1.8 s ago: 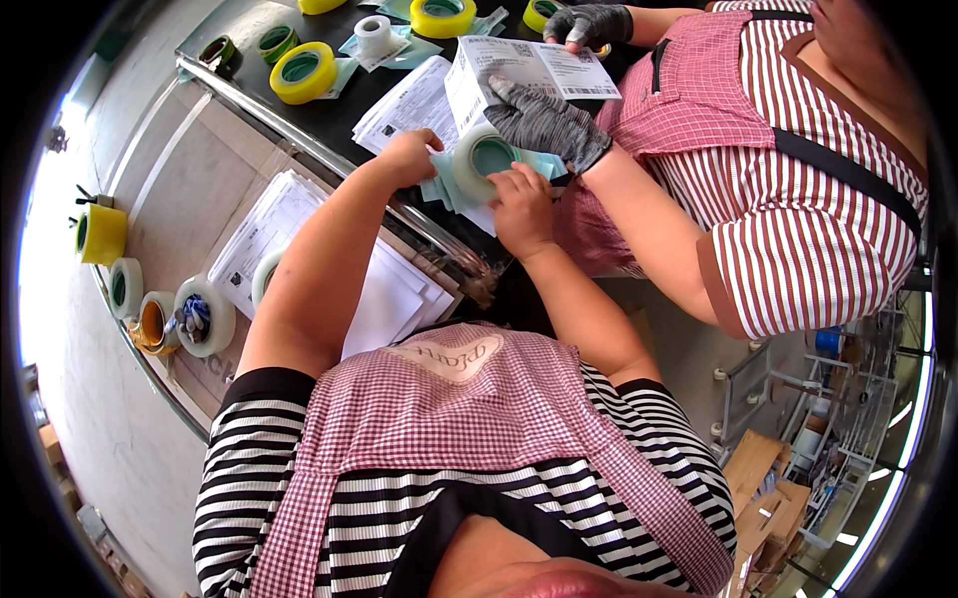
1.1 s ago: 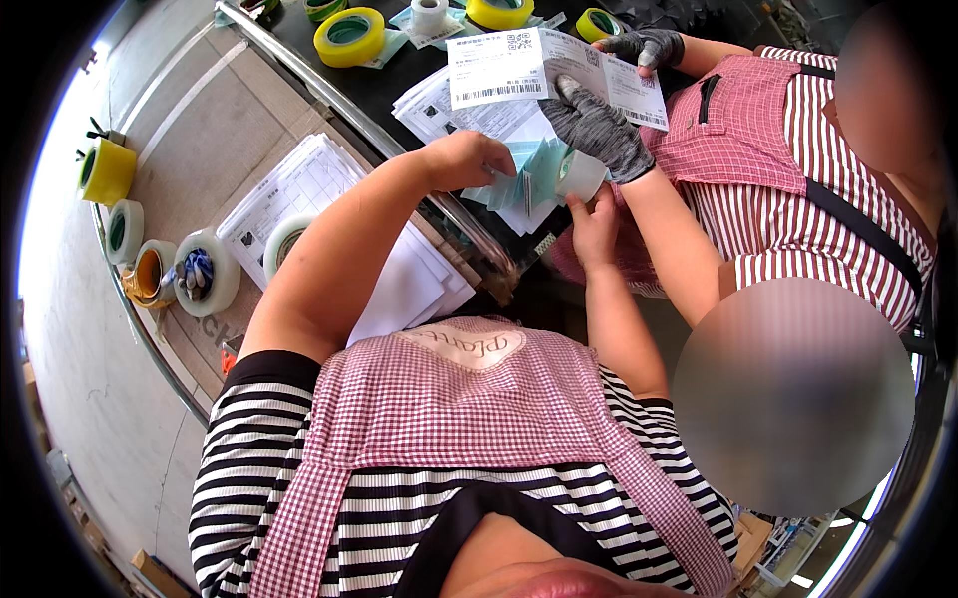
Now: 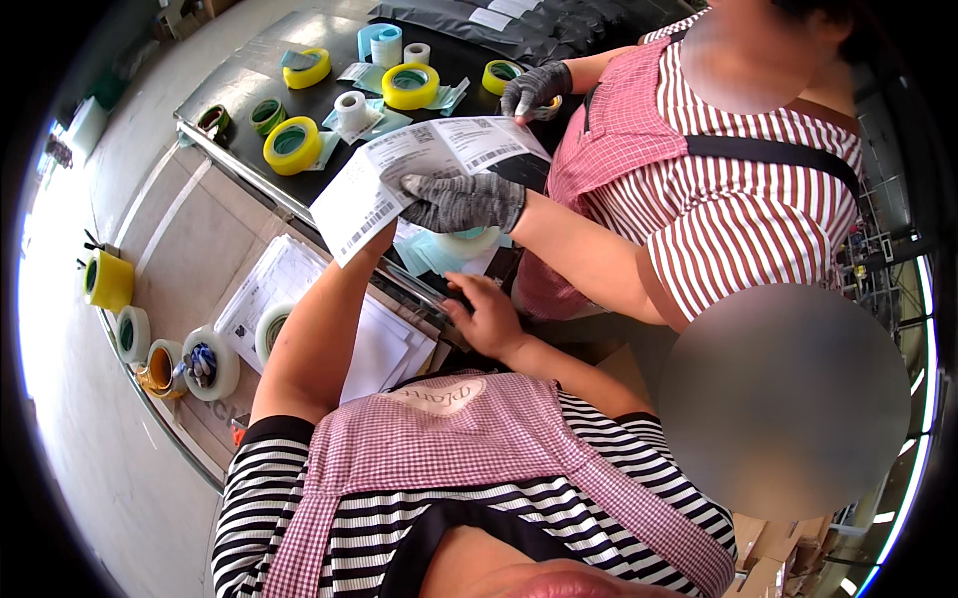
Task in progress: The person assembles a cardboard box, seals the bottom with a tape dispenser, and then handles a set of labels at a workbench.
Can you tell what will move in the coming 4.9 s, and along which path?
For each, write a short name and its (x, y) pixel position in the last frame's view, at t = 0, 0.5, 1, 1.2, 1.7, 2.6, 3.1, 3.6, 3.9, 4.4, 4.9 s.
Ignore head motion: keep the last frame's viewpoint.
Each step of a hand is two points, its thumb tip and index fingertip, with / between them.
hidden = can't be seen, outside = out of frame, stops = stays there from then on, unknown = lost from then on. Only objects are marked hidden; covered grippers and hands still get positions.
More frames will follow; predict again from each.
left hand: (399, 186)/(387, 159) (209, 227)/(218, 227) (194, 470)/(170, 470) (235, 463)/(203, 462) (233, 464)/(212, 460) (236, 465)/(216, 461) (238, 467)/(219, 463) (241, 471)/(221, 467) (245, 477)/(225, 473) (256, 497)/(236, 493) (270, 513)/(249, 509)
right hand: (450, 303)/(451, 275) (422, 305)/(430, 283) (425, 299)/(432, 278) (427, 294)/(435, 274) (429, 290)/(437, 272) unknown

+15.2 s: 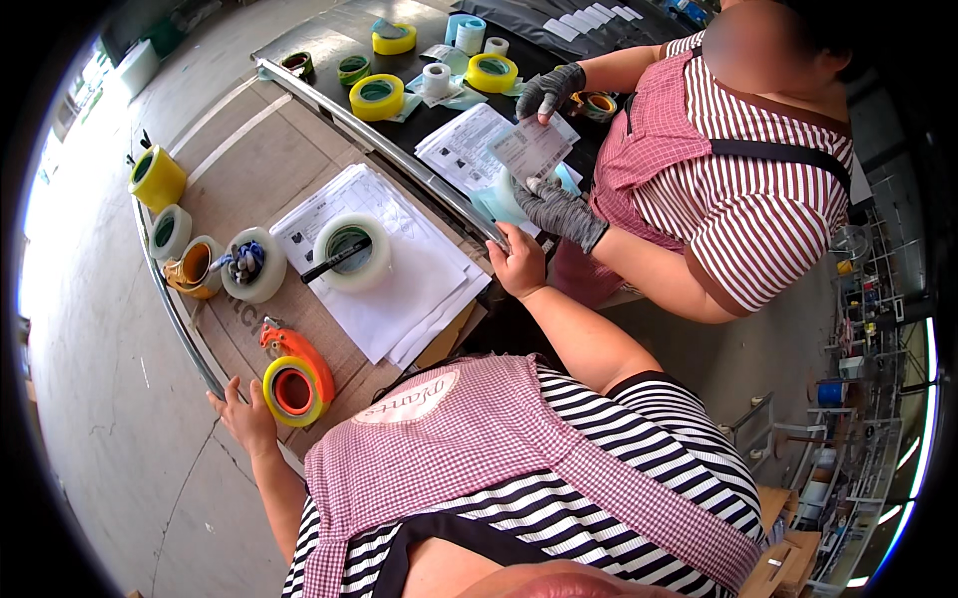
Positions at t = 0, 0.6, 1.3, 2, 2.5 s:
right hand: (490, 242)/(499, 226) (491, 242)/(500, 226) (492, 244)/(499, 228) (477, 238)/(458, 220) (460, 269)/(431, 258)

